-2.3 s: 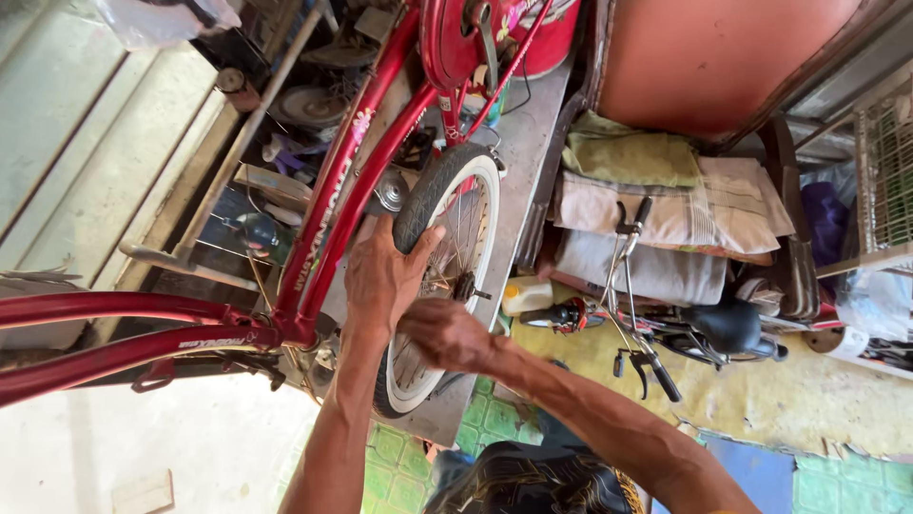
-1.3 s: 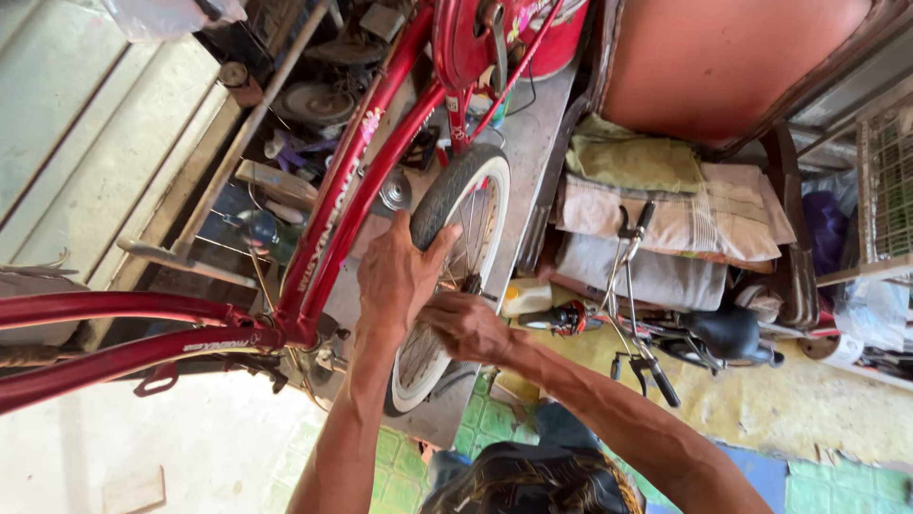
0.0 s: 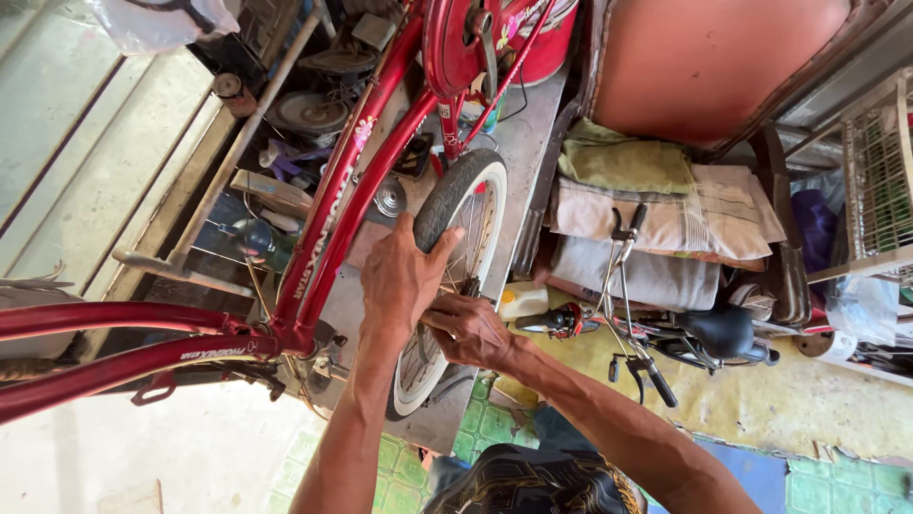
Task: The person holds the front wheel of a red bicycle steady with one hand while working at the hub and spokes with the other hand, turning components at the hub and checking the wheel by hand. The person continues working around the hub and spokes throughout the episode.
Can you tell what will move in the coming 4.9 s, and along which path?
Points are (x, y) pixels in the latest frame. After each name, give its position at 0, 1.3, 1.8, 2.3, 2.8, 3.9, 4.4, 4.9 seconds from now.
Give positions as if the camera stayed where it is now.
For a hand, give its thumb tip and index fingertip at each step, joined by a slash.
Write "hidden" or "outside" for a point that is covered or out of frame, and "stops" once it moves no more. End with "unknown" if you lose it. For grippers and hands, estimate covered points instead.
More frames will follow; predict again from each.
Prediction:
left hand: (459, 231)/(411, 230) (451, 232)/(396, 218) (451, 230)/(403, 222) (456, 228)/(406, 220) (461, 229)/(412, 224) (462, 227)/(415, 228) (459, 227)/(407, 214) (460, 228)/(410, 218)

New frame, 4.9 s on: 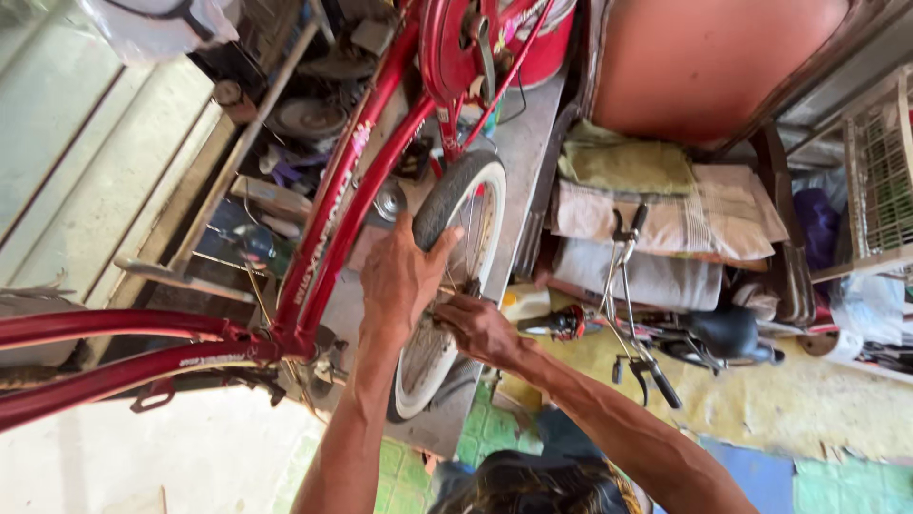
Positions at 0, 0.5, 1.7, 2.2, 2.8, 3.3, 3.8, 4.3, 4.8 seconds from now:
bicycle wheel with whitewall tire: (445, 286) (449, 284) (448, 286) (450, 288) (437, 286) (421, 280) (409, 282) (409, 285) (438, 285)
small wire brush: (435, 314) hidden hidden hidden (458, 316) (618, 331) (612, 338) (577, 337) (434, 354)
left hand: (460, 232)/(410, 222) (460, 229)/(409, 218) (460, 231)/(405, 217) (466, 235)/(414, 224) (441, 236)/(405, 250) (403, 228)/(364, 247) (374, 243)/(343, 265) (374, 247)/(339, 271) (440, 234)/(405, 253)
right hand: (439, 330)/(424, 325) (434, 332)/(428, 327) (434, 329)/(421, 320) (436, 326)/(430, 322) (493, 333)/(485, 323) (629, 341)/(626, 331) (613, 344)/(612, 333) (583, 347)/(579, 335) (441, 356)/(430, 347)

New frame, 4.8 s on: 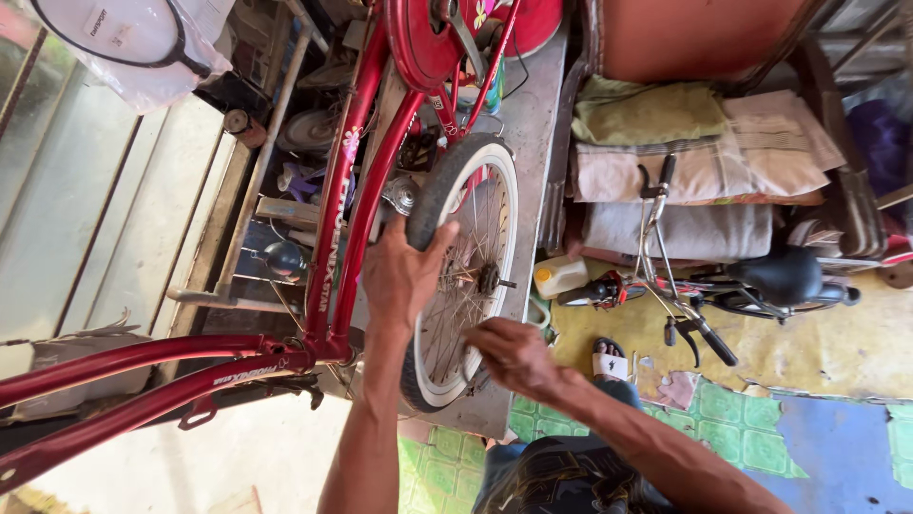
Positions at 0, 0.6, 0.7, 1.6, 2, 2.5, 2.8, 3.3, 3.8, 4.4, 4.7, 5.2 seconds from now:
bicycle wheel with whitewall tire: (459, 273) (466, 275) (463, 274) (473, 273) (479, 275) (481, 278) (480, 268) (454, 279) (460, 270) (459, 270) (460, 267) (466, 261)
small wire brush: (468, 340) hidden hidden hidden hidden (626, 289) (589, 304) (513, 338) (440, 362) (451, 314) (457, 319) (463, 309)
left hand: (452, 223)/(424, 246) (470, 222)/(425, 220) (467, 225)/(424, 223) (482, 226)/(437, 226) (491, 227)/(447, 229) (498, 245)/(451, 243) (478, 307)/(433, 279) (450, 242)/(412, 235) (463, 216)/(415, 220) (462, 216)/(416, 214) (466, 211)/(421, 213) (472, 205)/(430, 190)
right hand: (475, 341)/(463, 334) (463, 356)/(439, 342) (466, 342)/(441, 326) (478, 358)/(449, 335) (478, 359)/(465, 352) (637, 304)/(628, 297) (600, 314)/(592, 302) (519, 339)/(506, 332) (441, 362)/(432, 352) (473, 331)/(441, 315) (467, 329)/(444, 320) (474, 332)/(451, 314)

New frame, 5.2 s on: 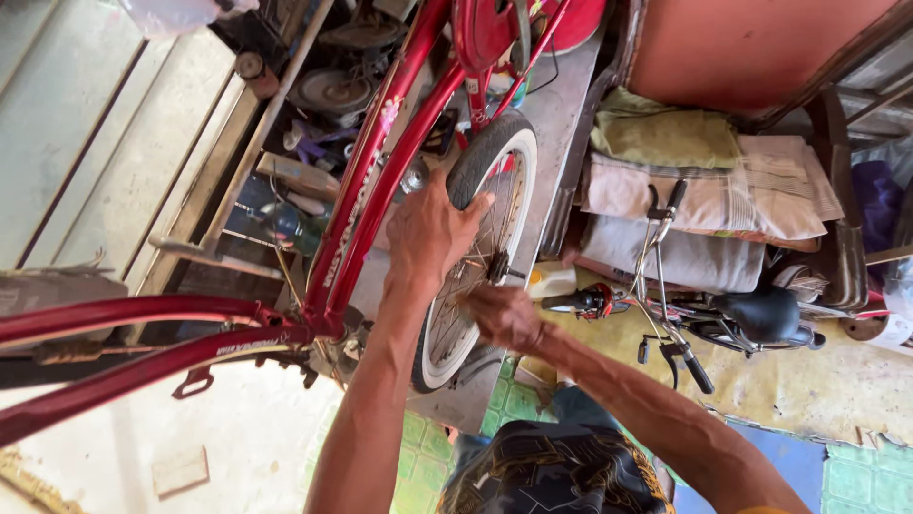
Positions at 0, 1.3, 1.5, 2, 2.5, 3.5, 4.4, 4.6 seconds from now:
small wire brush: (459, 301) (468, 296) (465, 299) (456, 306) (458, 303) (462, 299) (443, 332) (451, 314)
right hand: (467, 327)/(447, 305) (467, 316)/(445, 304) (457, 327)/(446, 319) (458, 320)/(445, 308) (458, 326)/(443, 323) (472, 324)/(451, 311) (461, 334)/(441, 326) (461, 332)/(440, 313)

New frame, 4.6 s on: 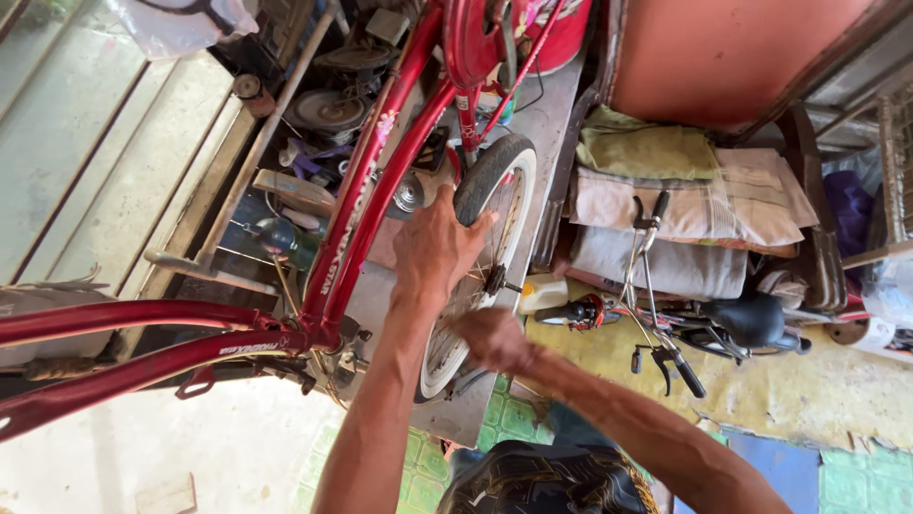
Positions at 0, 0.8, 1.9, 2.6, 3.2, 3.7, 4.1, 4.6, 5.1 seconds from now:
small wire brush: (447, 324) (432, 356) (438, 341) (437, 344) (444, 332) (440, 336) (452, 321) (447, 327) (432, 344)

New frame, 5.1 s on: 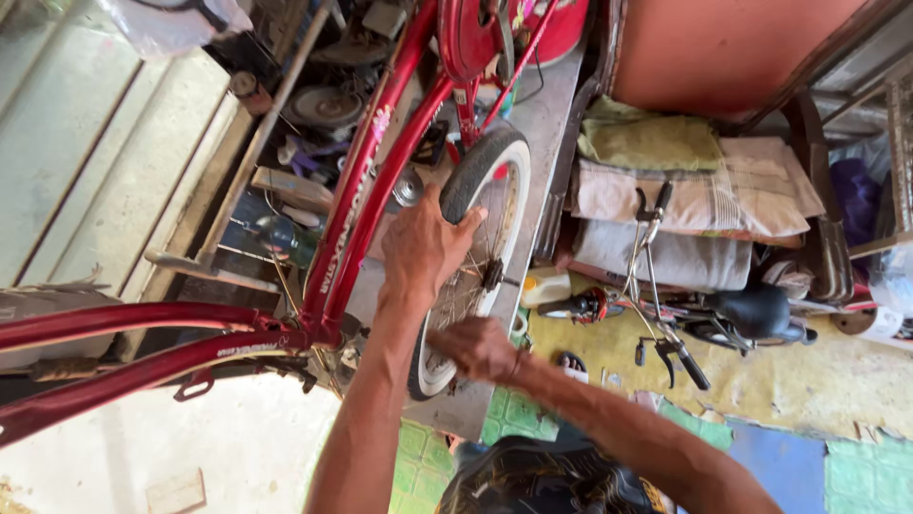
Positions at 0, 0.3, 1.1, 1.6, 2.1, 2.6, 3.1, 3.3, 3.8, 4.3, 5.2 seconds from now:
small wire brush: (434, 340) (435, 354) (435, 337) (458, 306) (460, 337) (454, 300) hidden hidden hidden hidden hidden
right hand: (445, 334)/(432, 330) (452, 343)/(435, 326) (447, 346)/(433, 326) (456, 327)/(441, 312) (467, 339)/(454, 331) (463, 309)/(453, 299) (461, 307)/(451, 299) (456, 314)/(446, 304) (446, 312)/(441, 301) (446, 311)/(436, 300) (455, 309)/(434, 294)

